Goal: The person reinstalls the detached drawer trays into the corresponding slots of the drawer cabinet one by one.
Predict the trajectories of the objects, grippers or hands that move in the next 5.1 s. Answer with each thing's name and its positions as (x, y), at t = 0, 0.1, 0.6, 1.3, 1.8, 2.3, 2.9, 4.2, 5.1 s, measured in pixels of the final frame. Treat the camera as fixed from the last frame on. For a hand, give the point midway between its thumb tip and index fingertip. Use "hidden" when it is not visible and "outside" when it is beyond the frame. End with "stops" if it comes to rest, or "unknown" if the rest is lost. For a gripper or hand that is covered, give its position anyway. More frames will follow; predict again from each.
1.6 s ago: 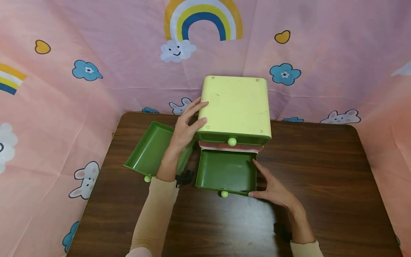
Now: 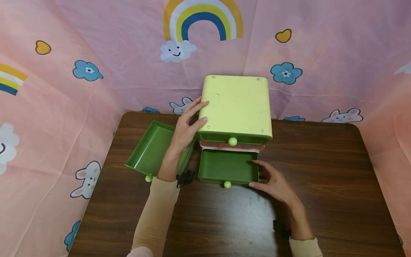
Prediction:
green drawer tray: (229, 167) (229, 167) (229, 165) (229, 163) (230, 159) (231, 158) (229, 157) stops
right hand: (245, 172) (245, 171) (246, 168) (247, 165) (249, 165) (252, 158) (250, 154) (248, 149) (247, 149)

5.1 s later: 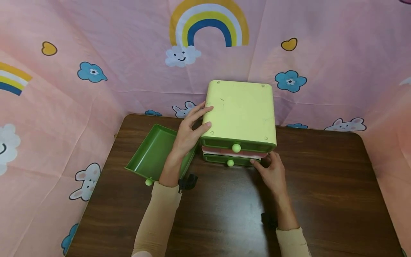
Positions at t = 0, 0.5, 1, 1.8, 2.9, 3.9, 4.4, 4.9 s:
left hand: (204, 116) (204, 116) (203, 116) (193, 120) (174, 135) (143, 139) (140, 141) (137, 146)
right hand: (249, 154) (250, 156) (249, 156) (264, 146) (263, 136) stops

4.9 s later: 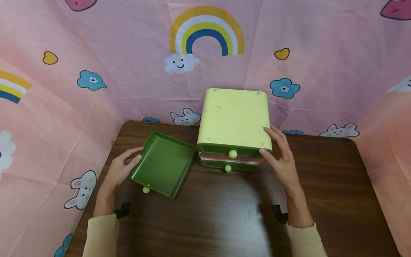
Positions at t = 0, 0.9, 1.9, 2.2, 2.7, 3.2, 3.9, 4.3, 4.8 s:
green drawer tray: (163, 164) (162, 166) (159, 168) (158, 170) (154, 172) (158, 178) (155, 184) (154, 196) (151, 205)
left hand: (135, 152) (132, 153) (133, 156) (134, 158) (132, 162) (135, 167) (132, 173) (131, 182) (129, 188)

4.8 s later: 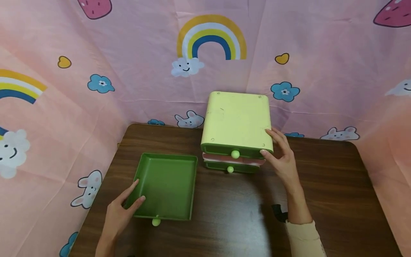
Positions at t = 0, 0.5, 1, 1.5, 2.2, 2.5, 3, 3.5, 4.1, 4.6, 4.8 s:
green drawer tray: (166, 186) (174, 196) (183, 199) (195, 199) (207, 201) (210, 200) (220, 201) (227, 200) (231, 194) (232, 191) (232, 190)
left hand: (135, 186) (145, 196) (151, 202) (164, 207) (176, 208) (180, 206) (190, 207) (197, 204) (202, 200) (203, 195) (203, 196)

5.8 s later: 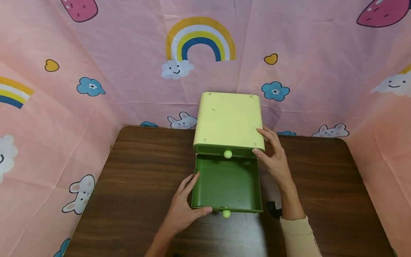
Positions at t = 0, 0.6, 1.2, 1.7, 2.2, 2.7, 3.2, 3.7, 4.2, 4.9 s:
green drawer tray: (227, 184) (228, 181) (227, 179) (225, 175) (227, 172) (227, 170) (226, 169) (225, 165) stops
left hand: (199, 189) (197, 181) (197, 179) (196, 173) (198, 169) (196, 168) (195, 166) (198, 156) (198, 155) (198, 152)

